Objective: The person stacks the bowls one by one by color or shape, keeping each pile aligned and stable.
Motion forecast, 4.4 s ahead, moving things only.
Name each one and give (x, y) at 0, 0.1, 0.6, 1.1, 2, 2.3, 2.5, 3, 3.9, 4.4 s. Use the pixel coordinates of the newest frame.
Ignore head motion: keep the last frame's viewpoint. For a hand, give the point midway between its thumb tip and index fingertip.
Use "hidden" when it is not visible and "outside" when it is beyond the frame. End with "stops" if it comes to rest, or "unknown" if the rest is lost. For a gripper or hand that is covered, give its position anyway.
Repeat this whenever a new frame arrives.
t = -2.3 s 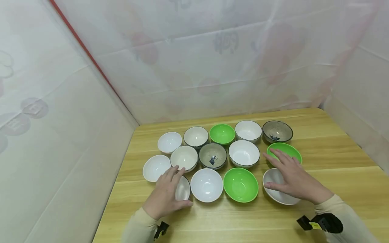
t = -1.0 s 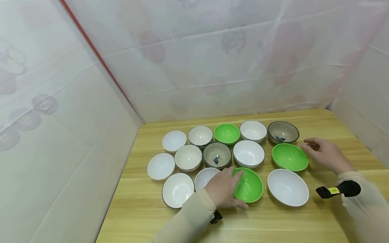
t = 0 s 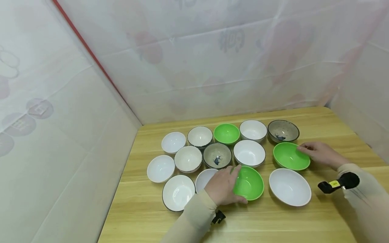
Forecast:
green plastic bowl: (291, 157) (292, 156) (291, 152) (276, 156) (249, 176) (249, 179) (248, 179) (247, 181) stops
left hand: (248, 184) (248, 185) (248, 185) (247, 182) (244, 178) (246, 181) (246, 181) (245, 182) stops
right hand: (303, 150) (303, 150) (304, 144) (288, 146) (260, 165) (258, 167) stops

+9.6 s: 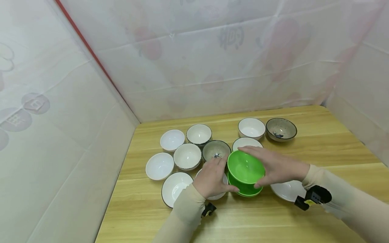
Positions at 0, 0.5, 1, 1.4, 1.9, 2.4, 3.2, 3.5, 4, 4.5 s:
green plastic bowl: (246, 168) (246, 176) stops
left hand: (238, 173) (240, 179) (240, 180) (239, 182) (239, 185) (238, 186) (237, 186) (235, 180) stops
right hand: (250, 169) (249, 177) (250, 180) (251, 181) (252, 182) (251, 182) (252, 180) (265, 151) stops

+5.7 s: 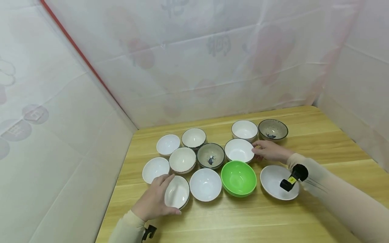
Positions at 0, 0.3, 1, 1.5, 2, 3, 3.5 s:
white ceramic bowl with dark rim: (174, 193) (173, 193) (173, 193) (174, 193) (172, 191) (180, 166) (200, 151)
left hand: (178, 196) (181, 199) (182, 198) (181, 198) (179, 196) (185, 170) (205, 155)

